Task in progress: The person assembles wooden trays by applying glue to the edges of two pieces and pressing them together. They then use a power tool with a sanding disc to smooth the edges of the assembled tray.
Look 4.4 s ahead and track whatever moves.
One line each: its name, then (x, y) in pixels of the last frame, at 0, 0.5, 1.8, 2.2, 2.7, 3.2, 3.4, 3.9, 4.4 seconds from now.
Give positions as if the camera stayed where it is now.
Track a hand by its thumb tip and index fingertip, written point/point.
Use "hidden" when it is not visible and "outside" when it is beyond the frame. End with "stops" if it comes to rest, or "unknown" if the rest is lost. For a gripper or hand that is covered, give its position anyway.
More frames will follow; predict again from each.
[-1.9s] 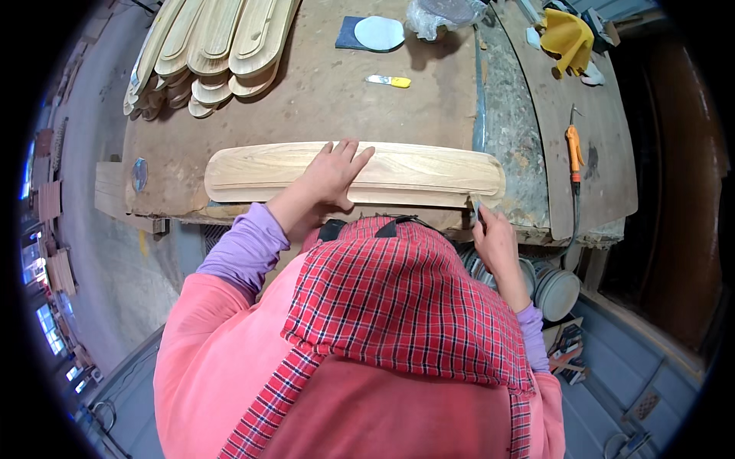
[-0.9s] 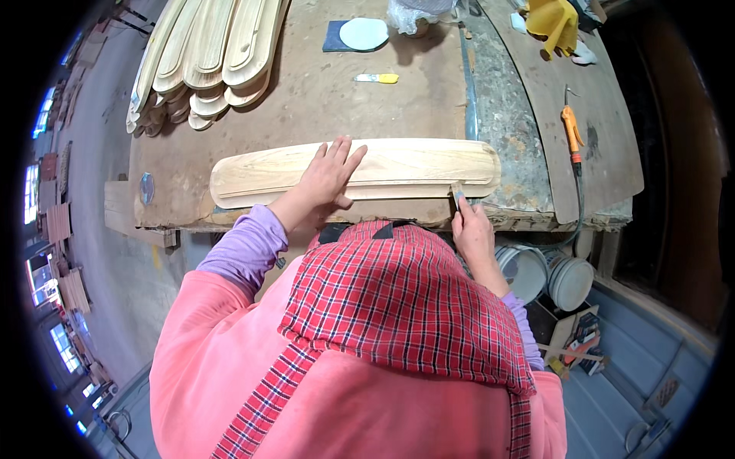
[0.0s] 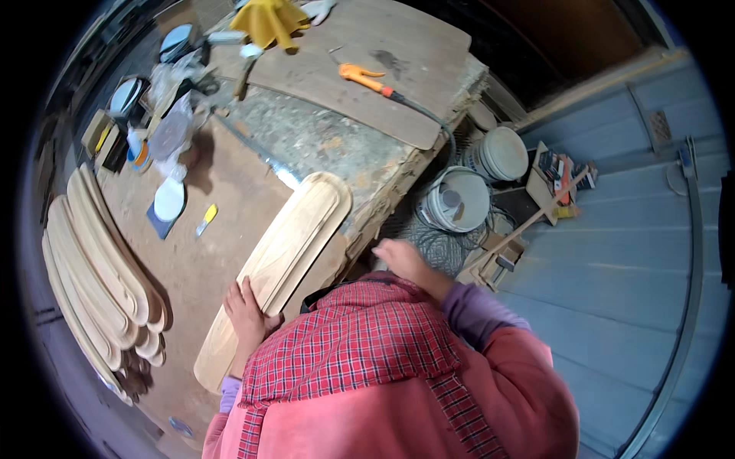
round white bucket lid: (506, 153) (506, 153) (506, 153) (497, 157) (468, 126) (457, 137) (456, 141) (454, 144) (465, 142)
left hand: (277, 313)/(243, 278) (310, 272)/(284, 241) (462, 164)/(455, 160) (483, 162)/(469, 163) (459, 146)/(461, 148) (448, 164)/(451, 167) (447, 167)/(449, 171) (447, 167)/(448, 174) (455, 157)/(458, 167)
right hand: (377, 251)/(382, 254) (450, 269)/(451, 272) (506, 179)/(502, 188) (502, 182)/(502, 188) (496, 155)/(493, 155) (461, 178)/(461, 177) (474, 168)/(478, 164) (483, 182)/(484, 180) (468, 182)/(468, 186)

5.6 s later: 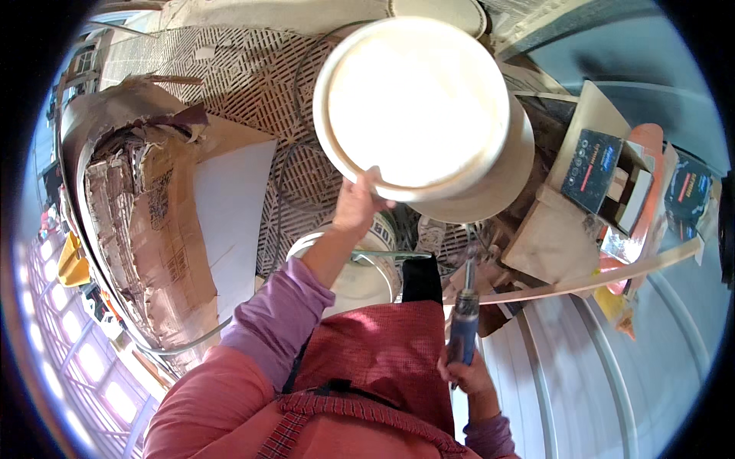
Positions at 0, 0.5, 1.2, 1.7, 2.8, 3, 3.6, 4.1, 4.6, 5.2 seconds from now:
round white bucket lid: (411, 107) (458, 143) (442, 163) (442, 163) (442, 163) hidden hidden hidden hidden hidden
blue grinder with sanding wheel: (465, 312) (466, 324) (240, 392) (175, 415) (169, 448) (160, 456) (161, 401) (170, 380) stops
left hand: (372, 169)/(374, 168) (418, 199)/(403, 201) (174, 367)/(189, 379) (142, 358)/(149, 342) (157, 450)/(150, 440) (157, 446)/(148, 435) (152, 380)/(157, 378) (168, 356)/(168, 355) (168, 361)/(161, 361) (169, 362)/(163, 362)
right hand: (448, 365)/(447, 352) (438, 373)/(445, 346) (330, 373)/(325, 344) (220, 434)/(217, 418) (197, 426)/(179, 406) (183, 392)/(164, 376) (182, 370)/(172, 353) (146, 326)/(140, 316) (129, 313)/(127, 306) (136, 318)/(135, 314)

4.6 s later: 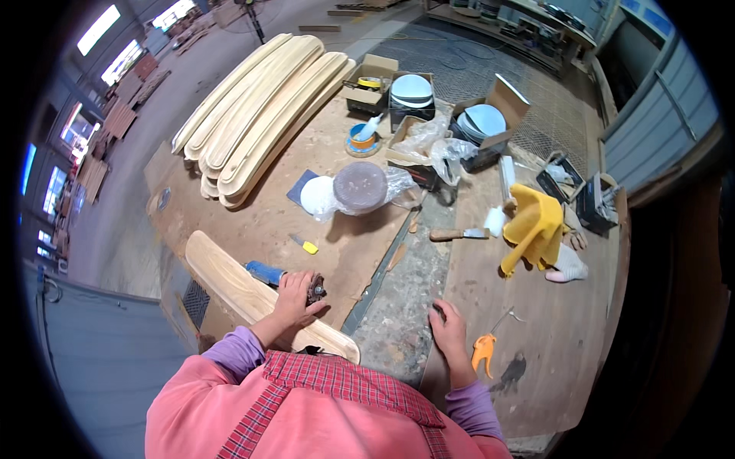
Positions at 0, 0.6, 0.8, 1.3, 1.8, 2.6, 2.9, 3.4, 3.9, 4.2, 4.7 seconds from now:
open cardboard box of supplies: (370, 87) (370, 87) (370, 87) (370, 87) (372, 86) (392, 230) (423, 318) (414, 327) stops
yellow tape roll: (370, 83) (370, 83) (370, 83) (370, 83) (370, 83) (376, 238) (424, 320) (434, 318) (509, 353) (498, 364) (494, 354)
worn gray sandpaper piece: hidden hidden hidden hidden hidden hidden (441, 315) (440, 311) (489, 344) (481, 362) (477, 346)
left hand: (324, 304)/(313, 272) (326, 314)/(316, 283) (325, 312)/(315, 282) (342, 132)/(343, 114) (366, 100)/(372, 96) (339, 274)/(343, 274) (393, 349)/(397, 345) (375, 333)/(385, 320) (379, 319)/(385, 315) (380, 326)/(383, 321) (407, 346)/(411, 333)
right hand: (432, 312)/(436, 303) (413, 304)/(416, 295) (406, 298)/(410, 288) (393, 279)/(404, 262) (394, 289)/(405, 272) (458, 313)/(462, 301) (452, 355)/(459, 348) (442, 338)/(447, 326) (495, 367)/(503, 359) (490, 382)/(499, 374) (483, 374)/(491, 370)

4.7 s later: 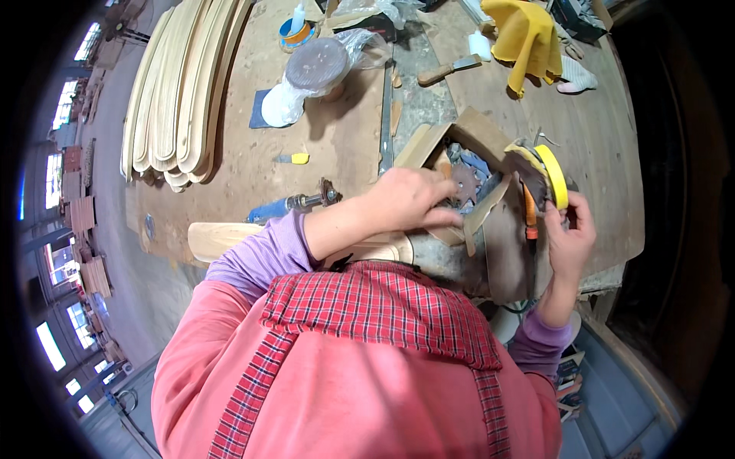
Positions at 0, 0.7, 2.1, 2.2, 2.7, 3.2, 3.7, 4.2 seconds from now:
yellow tape roll: (552, 176) (553, 192) (515, 162) (516, 144) (429, 182) (450, 198) stops
worn gray sandpaper piece: (528, 174) (525, 188) (484, 169) (488, 154) (452, 158) hidden hidden hidden
black wrench: hidden hidden (407, 151) (392, 154) (398, 190) (530, 197) (501, 197) (493, 197)
left hand: (454, 205)/(451, 188) (452, 162)/(443, 157) (373, 116)/(388, 127) (358, 117)/(373, 127) (382, 143)/(394, 159) (461, 154)/(469, 147) (438, 167)/(443, 166) (448, 178)/(449, 176)
right hand: (549, 205)/(556, 198) (540, 216)/(549, 207) (512, 185)/(515, 180) (517, 168)/(518, 162) (454, 201)/(451, 179) (521, 216)/(509, 212) (470, 205)/(481, 203) (465, 206)/(477, 194)

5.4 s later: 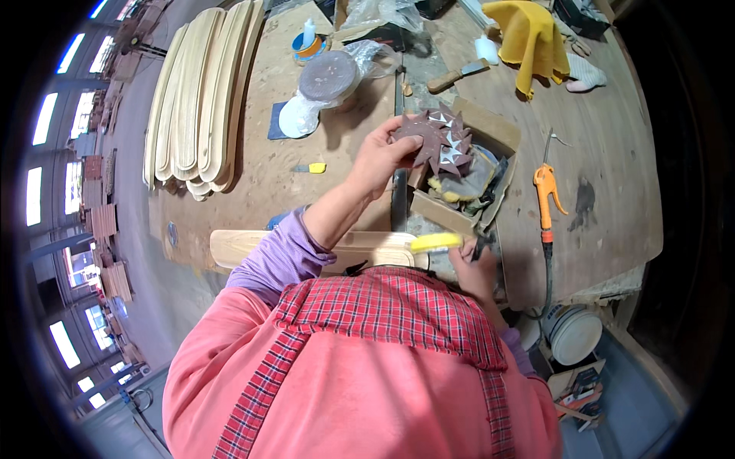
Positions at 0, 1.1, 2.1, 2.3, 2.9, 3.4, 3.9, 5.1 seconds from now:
blue grinder with sanding wheel: (279, 221) (279, 221) (279, 221) (267, 272) (191, 333) (172, 338) (187, 379) outside
yellow tape roll: (436, 242) (471, 163) stops
black wrench: (478, 249) (549, 208) (472, 267) (458, 275) (287, 278) (239, 296) (261, 320) (306, 350)
bunch of star-shaped sanding discs: (436, 142) (429, 153) (373, 157) stops
left hand: (418, 138)/(420, 123) (424, 159)/(424, 125) (334, 206)/(321, 192) (363, 189)/(349, 187) (243, 228)/(282, 216) (207, 283)/(243, 267) (233, 303)/(270, 292) (294, 302)/(338, 310)
right hand: (452, 251)/(464, 259) (548, 212)/(545, 199) (471, 283)/(468, 280) (458, 292)/(456, 278) (301, 290)/(289, 269) (264, 322)/(237, 306) (283, 343)/(265, 327) (308, 317)/(290, 311)

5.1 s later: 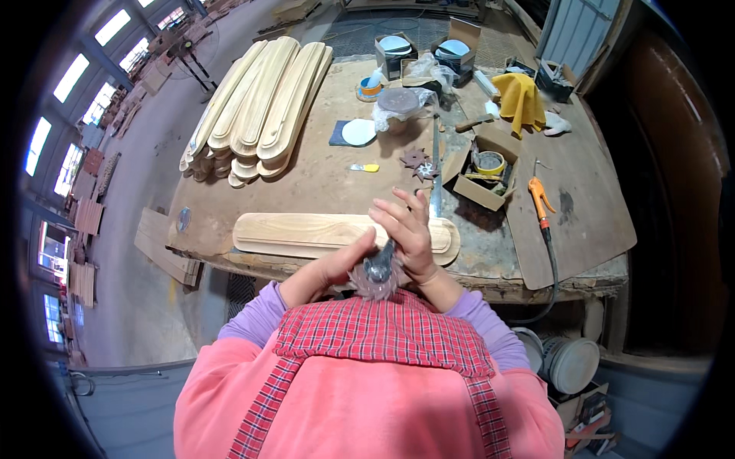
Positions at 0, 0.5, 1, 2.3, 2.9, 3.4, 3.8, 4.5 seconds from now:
blue grinder with sanding wheel: (377, 277) (373, 246) (402, 236) (403, 255) (395, 261) (393, 262) (395, 264) (398, 265)
black wrench: (385, 255) (477, 222) (478, 248) stops
left hand: (369, 224)/(394, 257) (341, 194)/(381, 209) (389, 194)/(407, 206) (394, 239)/(392, 232) (385, 249)/(390, 242) (381, 251)/(382, 242) (382, 253)/(385, 244) (386, 250)/(388, 244)
right hand: (387, 229)/(376, 215) (476, 237)/(481, 223) (400, 233)/(399, 229) (408, 264)/(415, 261) (404, 269)/(407, 258) (400, 271)/(406, 265) (402, 274)/(408, 269) (406, 274)/(411, 269)

